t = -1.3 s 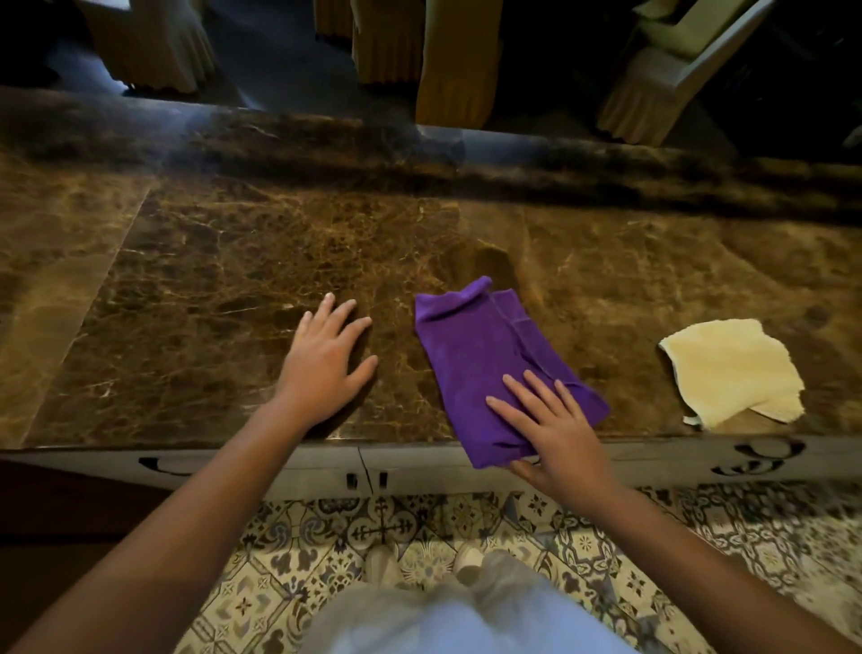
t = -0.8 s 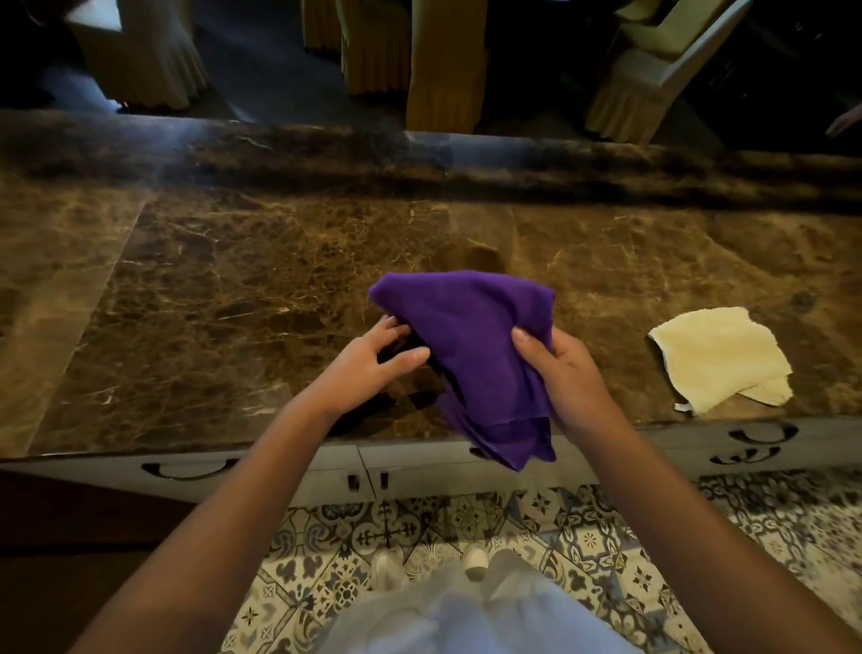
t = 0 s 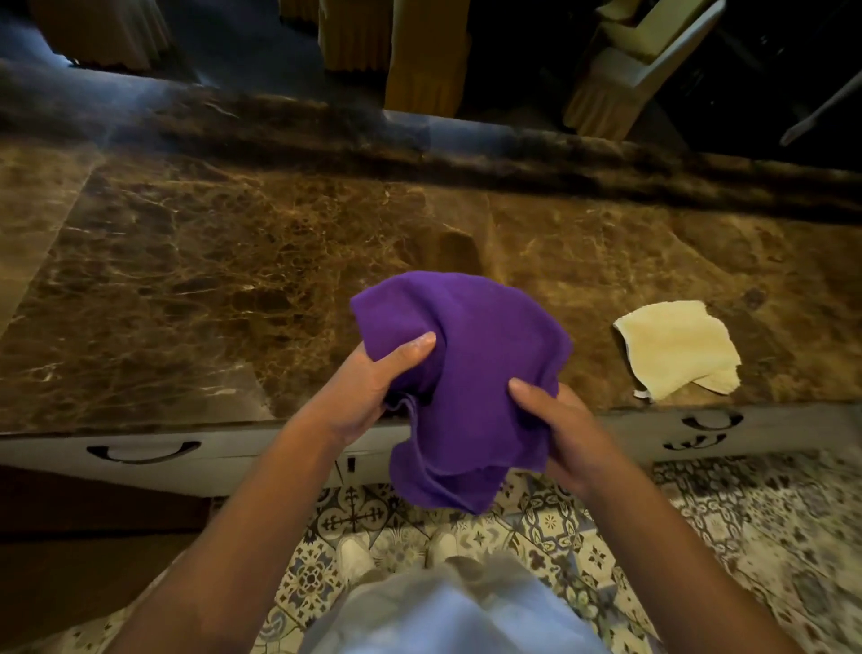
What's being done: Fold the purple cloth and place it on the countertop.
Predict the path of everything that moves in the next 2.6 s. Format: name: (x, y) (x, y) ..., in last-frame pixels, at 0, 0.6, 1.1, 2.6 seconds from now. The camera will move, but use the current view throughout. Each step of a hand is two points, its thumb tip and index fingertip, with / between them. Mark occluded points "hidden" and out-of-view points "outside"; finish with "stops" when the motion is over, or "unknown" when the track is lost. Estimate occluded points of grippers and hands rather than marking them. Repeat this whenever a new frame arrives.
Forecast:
purple cloth: (469, 378) (744, 417) outside (816, 356)
left hand: (432, 343)/(436, 328) (699, 379)/(711, 369) (841, 381)/(827, 388) (781, 343)/(761, 347)
right hand: (500, 386)/(488, 370) (827, 417)/(789, 404) outside outside/(861, 337)

